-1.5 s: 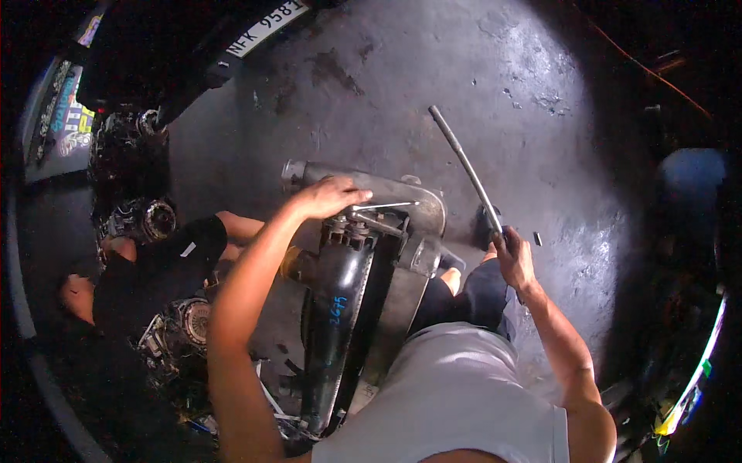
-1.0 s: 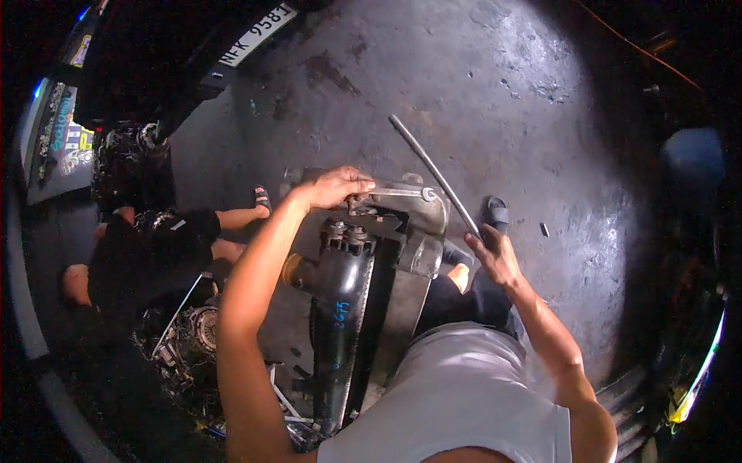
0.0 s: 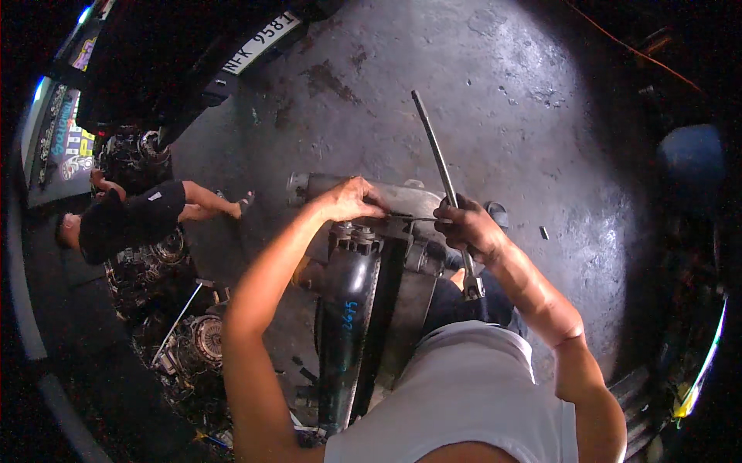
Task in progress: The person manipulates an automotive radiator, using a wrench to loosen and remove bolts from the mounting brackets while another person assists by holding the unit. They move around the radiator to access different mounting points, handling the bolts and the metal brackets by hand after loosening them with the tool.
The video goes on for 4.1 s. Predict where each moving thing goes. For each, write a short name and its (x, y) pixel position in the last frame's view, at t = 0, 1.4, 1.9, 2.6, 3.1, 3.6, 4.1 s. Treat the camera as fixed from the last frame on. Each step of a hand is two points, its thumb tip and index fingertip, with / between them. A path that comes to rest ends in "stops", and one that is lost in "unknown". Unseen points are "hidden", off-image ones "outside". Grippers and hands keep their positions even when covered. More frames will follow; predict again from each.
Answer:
long steel breaker bar: (450, 192) (447, 175) (410, 171) (438, 179) (512, 199) (515, 214) (502, 208)
silver combination wrench: (414, 218) (405, 205) (381, 212) (396, 197) (479, 198) (487, 207) (473, 210)
left hand: (378, 214)/(385, 206) (371, 203)/(376, 198) (347, 211)/(354, 207) (359, 196)/(364, 192) (361, 216)/(358, 215) (357, 213)/(355, 216) (359, 214)/(350, 207)
right hand: (437, 206)/(438, 206) (435, 199)/(443, 195) (407, 208)/(419, 198) (429, 191)/(427, 192) (502, 207)/(501, 207) (507, 221)/(508, 224) (494, 222)/(494, 220)

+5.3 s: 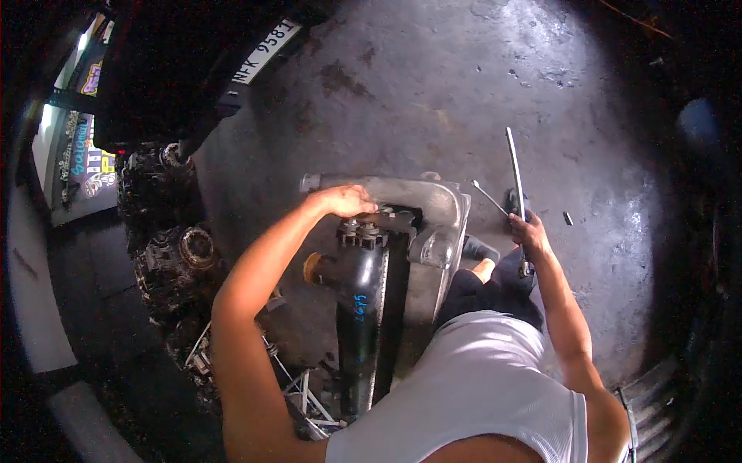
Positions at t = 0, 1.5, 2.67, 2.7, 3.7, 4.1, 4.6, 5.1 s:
long steel breaker bar: (521, 200) (498, 177) (436, 190) (434, 187) (420, 195) (461, 184) (469, 180) (464, 172)
silver combination wrench: (493, 200) (476, 214) (408, 207) (409, 206) (406, 212) (420, 210) (423, 202) (427, 206)
left hand: (380, 206)/(367, 207) (390, 212)/(392, 206) (388, 206)/(390, 201) (388, 207)/(390, 201) (378, 213)/(387, 208) (390, 213)/(399, 204) (389, 201)/(394, 197) (386, 209)/(394, 203)
right hand: (512, 213)/(513, 214) (503, 219)/(504, 206) (421, 197)/(424, 204) (419, 194)/(422, 200) (413, 215)/(415, 211) (451, 201)/(454, 206) (457, 195)/(458, 197) (454, 197)/(456, 192)

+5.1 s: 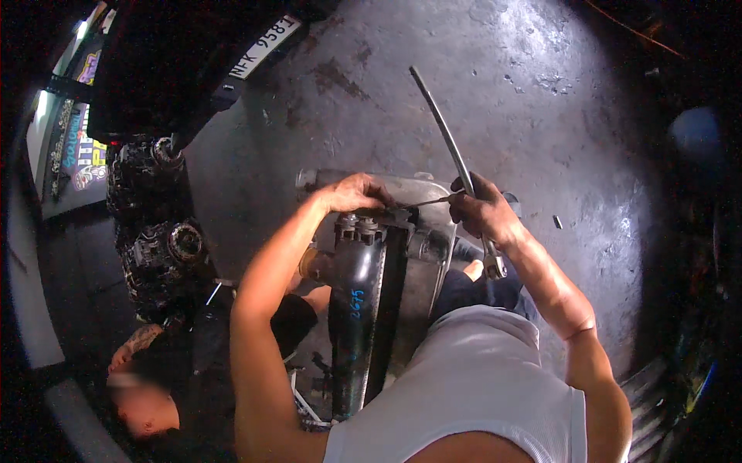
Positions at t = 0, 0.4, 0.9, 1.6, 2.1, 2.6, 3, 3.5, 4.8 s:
long steel breaker bar: (463, 171) (457, 182) (453, 178) (443, 179) (496, 191) (493, 183) (490, 185) (487, 178) (484, 175)
silver combination wrench: (424, 204) (424, 211) (420, 204) (427, 189) (485, 200) (480, 189) (476, 190) (474, 183) (470, 177)
left hand: (382, 207)/(390, 201) (382, 208)/(388, 206) (392, 210)/(400, 200) (406, 189)/(402, 186) (397, 210)/(384, 210) (392, 212)/(382, 208) (394, 211)/(387, 210) (393, 213)/(382, 212) (391, 212)/(380, 210)
right hand: (452, 194)/(454, 190) (456, 208)/(457, 206) (444, 195)/(448, 195) (450, 205)/(450, 195) (498, 217)/(498, 212) (492, 209)/(494, 204) (491, 209)/(493, 206) (487, 202)/(487, 195) (481, 196)/(481, 196)

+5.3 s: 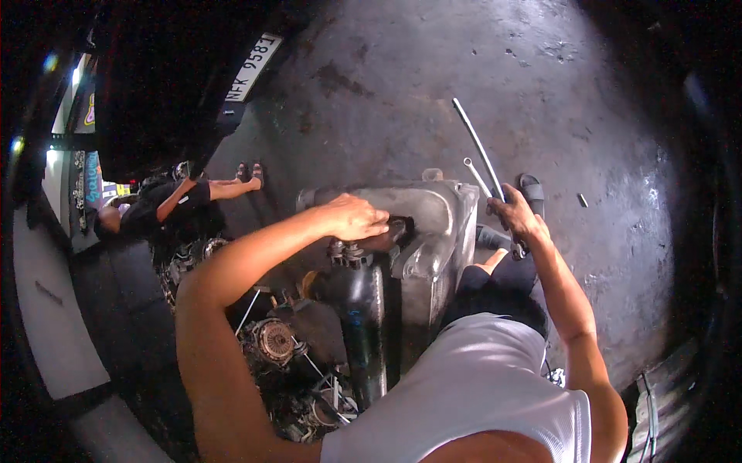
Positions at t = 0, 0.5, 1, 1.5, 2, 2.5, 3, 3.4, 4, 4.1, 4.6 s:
long steel breaker bar: (493, 176) (503, 186) (507, 190) (504, 198) (487, 188) (487, 193) (425, 212) (418, 202) (380, 225) (381, 217) (420, 208)
silver combination wrench: (479, 179) (491, 189) (494, 195) (491, 201) (476, 196) (470, 201) (410, 218) (409, 211) (389, 226) (389, 216) (406, 222)
left hand: (384, 227)/(378, 220) (387, 224)/(368, 223) (360, 225)/(358, 218) (363, 222)/(357, 219) (362, 223)/(360, 214) (363, 223)/(352, 219) (383, 213)/(383, 203) (379, 221)/(380, 211) (373, 222)/(375, 214) (371, 222)/(373, 215) (377, 224)/(382, 213)
right hand: (489, 198)/(492, 196) (502, 206)/(506, 198) (506, 212)/(509, 210) (500, 219)/(507, 202) (490, 216)/(496, 203) (484, 217)/(486, 210) (434, 212)/(433, 217) (417, 199)/(419, 205) (380, 224)/(391, 229) (371, 220)/(384, 227) (428, 219)/(428, 211)

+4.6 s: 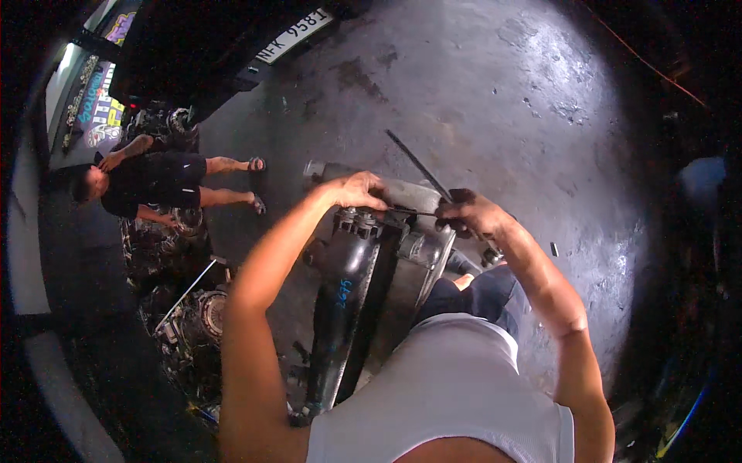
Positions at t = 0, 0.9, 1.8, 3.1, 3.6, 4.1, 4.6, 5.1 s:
long steel breaker bar: (445, 194) (504, 221) (503, 201) (472, 214) stops
silver combination wrench: (413, 213) (430, 205) (393, 187) (386, 192) (367, 199) (417, 211) (400, 182) (366, 191)
left hand: (383, 208)/(388, 201) (398, 203)/(399, 198) (380, 183)/(379, 179) (364, 182)/(363, 197) (357, 189)/(357, 193) (360, 187)/(367, 196) (360, 187)/(361, 189) (358, 195)/(357, 190)
right hand: (439, 212)/(437, 207) (484, 225)/(485, 226) (483, 208)/(485, 206) (383, 198)/(393, 192) (374, 206)/(377, 198) (457, 217)/(437, 210) (396, 167)/(394, 166) (357, 173)/(343, 174)

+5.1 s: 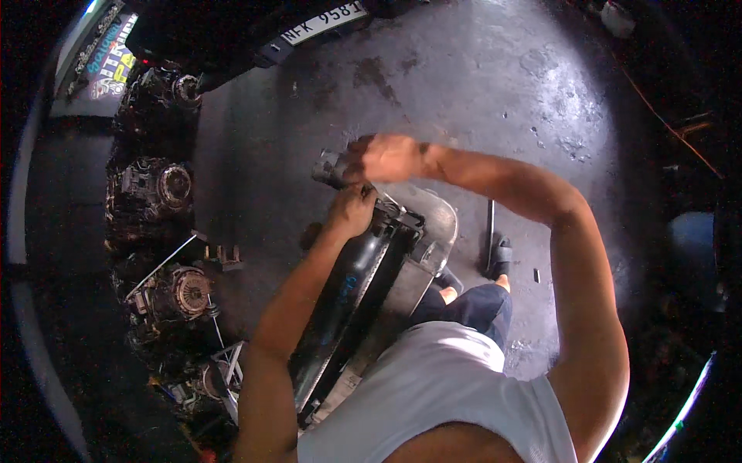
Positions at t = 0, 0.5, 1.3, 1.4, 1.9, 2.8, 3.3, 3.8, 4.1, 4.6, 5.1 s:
silver combination wrench: (378, 190) (401, 203) (409, 213) (413, 216) (428, 214) (400, 204) (427, 200) (422, 178) (430, 220) (411, 212) hidden
left hand: (368, 192)/(367, 187) (376, 193)/(374, 189) (376, 189)/(375, 189) (377, 190)/(376, 189) (378, 193)/(378, 193) (373, 195)/(373, 197) (376, 199)/(376, 200) (376, 193)/(379, 193) (377, 194)/(379, 193) (378, 194)/(376, 190) (373, 195)/(371, 191)
right hand: (373, 170)/(358, 168) (411, 199)/(395, 180) (428, 222)/(414, 202) (433, 229)/(418, 210) (455, 219)/(448, 211) (419, 200)/(409, 192) (451, 204)/(439, 190) (444, 202)/(438, 186) (454, 241)/(447, 222) (436, 223)/(434, 214) (378, 191)/(381, 188)

